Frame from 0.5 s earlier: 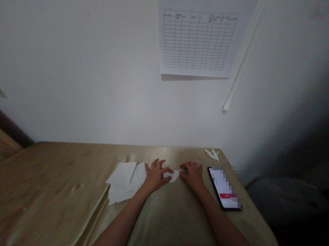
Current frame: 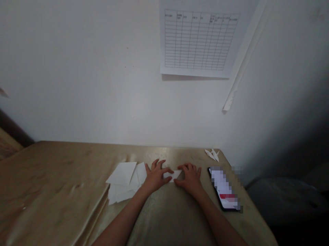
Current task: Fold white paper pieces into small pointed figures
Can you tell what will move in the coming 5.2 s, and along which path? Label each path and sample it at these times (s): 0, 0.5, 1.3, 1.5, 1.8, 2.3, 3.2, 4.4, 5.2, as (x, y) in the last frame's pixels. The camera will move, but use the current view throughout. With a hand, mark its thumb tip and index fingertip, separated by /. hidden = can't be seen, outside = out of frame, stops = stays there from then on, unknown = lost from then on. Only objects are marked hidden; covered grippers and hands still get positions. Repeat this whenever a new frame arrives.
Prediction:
left hand: (170, 179)/(172, 173) (171, 179)/(172, 173) (170, 180)/(172, 173) (170, 180)/(172, 173) (170, 180)/(172, 173) (170, 180)/(172, 173) (170, 180)/(172, 173) (172, 181)/(173, 173) (166, 171)/(167, 163)
right hand: (176, 180)/(178, 169) (177, 177)/(178, 169) (182, 170)/(179, 169) (183, 169)/(180, 169) (184, 168)/(180, 168) (182, 170)/(180, 169) (177, 177)/(179, 169) (184, 172)/(179, 169) (182, 169)/(179, 169)

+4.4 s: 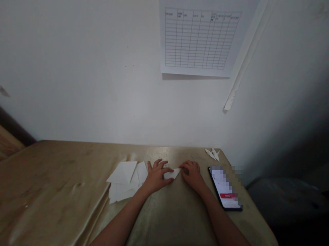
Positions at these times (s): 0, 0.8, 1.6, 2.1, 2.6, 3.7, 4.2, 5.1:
left hand: (172, 181)/(173, 172) (167, 171)/(168, 162) (170, 181)/(172, 176) (172, 182)/(177, 173) (172, 182)/(174, 173) (169, 173)/(172, 170) (170, 175)/(172, 171) (171, 180)/(171, 172)
right hand: (184, 172)/(179, 169) (183, 169)/(180, 168) (183, 170)/(181, 167) (184, 169)/(183, 165) (184, 168)/(184, 165) (180, 178)/(176, 172) (180, 173)/(177, 173) (178, 171)/(178, 172)

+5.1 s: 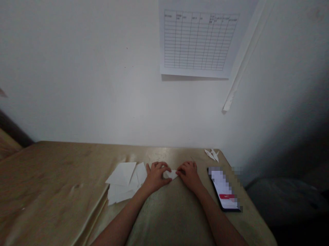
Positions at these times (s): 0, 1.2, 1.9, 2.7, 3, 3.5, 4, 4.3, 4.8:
right hand: (177, 171)/(177, 172) (177, 171)/(177, 171) (177, 171)/(177, 171) (182, 171)/(181, 168) (183, 170)/(181, 168) (182, 171)/(181, 168) (179, 175)/(179, 169) (174, 180)/(177, 170) (175, 179)/(177, 170)

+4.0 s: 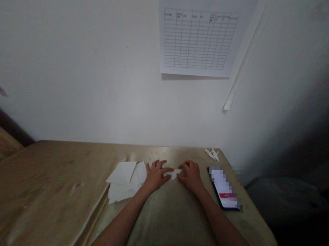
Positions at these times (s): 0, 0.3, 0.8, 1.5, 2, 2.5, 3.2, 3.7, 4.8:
right hand: (179, 174)/(179, 168) (175, 179)/(177, 169) (175, 178)/(177, 169) (183, 171)/(180, 169) (185, 169)/(181, 168) (179, 174)/(180, 168) (175, 178)/(178, 168) (182, 171)/(180, 167) (177, 172)/(175, 170)

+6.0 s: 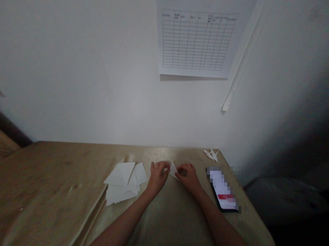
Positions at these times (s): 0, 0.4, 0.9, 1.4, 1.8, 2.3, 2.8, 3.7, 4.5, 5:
small folded white paper: (173, 170) (175, 168) (176, 170) (175, 171) (175, 170) (175, 171) (174, 172) (173, 177) stops
left hand: (168, 171)/(170, 169) (173, 173)/(175, 169) (173, 174)/(175, 169) (174, 175)/(175, 171) (175, 177)/(175, 172) (174, 177)/(174, 170) (172, 177)/(173, 168) (168, 179)/(173, 173) (173, 179)/(175, 173) (173, 179)/(175, 173)
right hand: (176, 173)/(177, 172) (178, 169)/(177, 167) (177, 170)/(175, 169) (177, 171)/(176, 169) (177, 172)/(175, 170) (177, 172)/(176, 170) (178, 173)/(175, 167) (180, 177)/(173, 175) (183, 176)/(175, 174) (182, 175)/(177, 173)

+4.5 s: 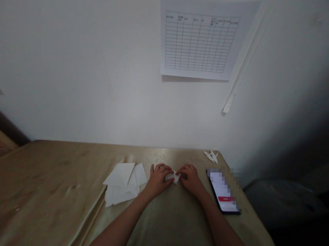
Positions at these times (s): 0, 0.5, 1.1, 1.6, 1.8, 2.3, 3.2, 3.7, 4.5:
left hand: (172, 181)/(175, 174) (172, 180)/(175, 174) (172, 180)/(174, 174) (173, 180)/(174, 171) (173, 180)/(175, 171) (173, 180)/(174, 170) (172, 181)/(173, 171) (172, 181)/(172, 172) (167, 179)/(167, 179)

